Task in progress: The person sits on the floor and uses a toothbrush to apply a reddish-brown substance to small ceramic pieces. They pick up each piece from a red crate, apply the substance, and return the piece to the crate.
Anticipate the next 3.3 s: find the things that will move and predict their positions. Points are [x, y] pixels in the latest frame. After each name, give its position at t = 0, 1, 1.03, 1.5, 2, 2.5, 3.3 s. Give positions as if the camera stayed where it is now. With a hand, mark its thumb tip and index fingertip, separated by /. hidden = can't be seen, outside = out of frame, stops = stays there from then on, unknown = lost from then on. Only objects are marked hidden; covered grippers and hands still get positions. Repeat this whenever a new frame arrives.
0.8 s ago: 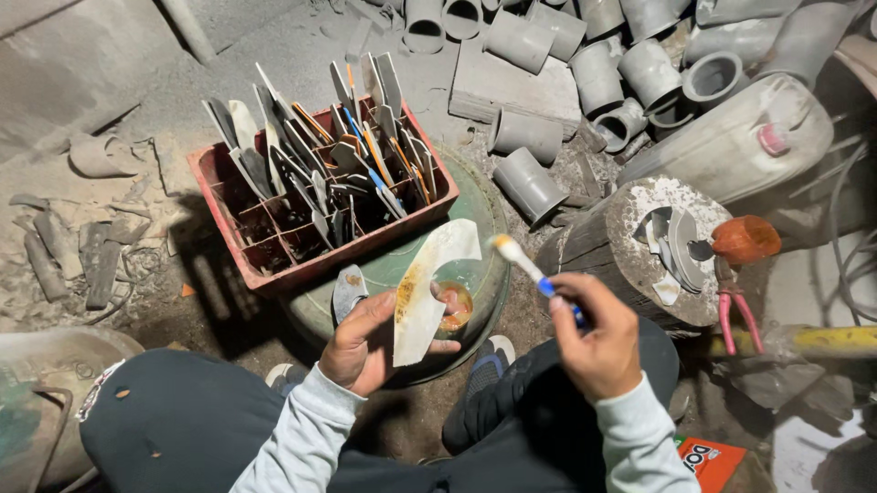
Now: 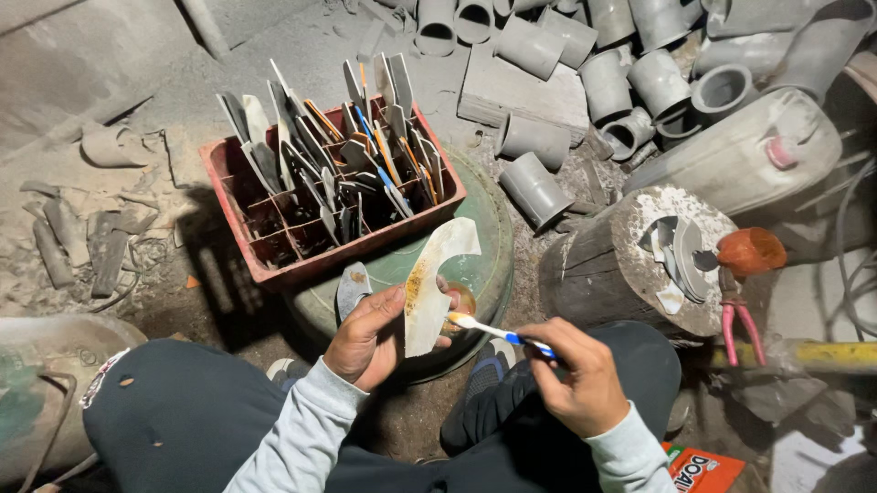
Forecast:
blue and white toothbrush: [506, 336] [535, 284] [546, 279] [520, 294] [512, 295] [522, 288] [514, 287]
white curved flat piece with brown stain: [428, 285] [449, 311] [449, 310] [445, 304] [436, 291] [428, 289] hidden
left hand: [398, 292]/[435, 283] [419, 320]/[456, 320] [418, 319]/[455, 318] [414, 320]/[451, 311] [403, 310]/[443, 302] [398, 307]/[439, 297] [375, 212]/[373, 211]
right hand: [529, 347]/[514, 326] [556, 304]/[555, 285] [561, 300]/[561, 281] [533, 315]/[533, 298] [524, 314]/[525, 296] [541, 306]/[540, 290] [526, 300]/[523, 288]

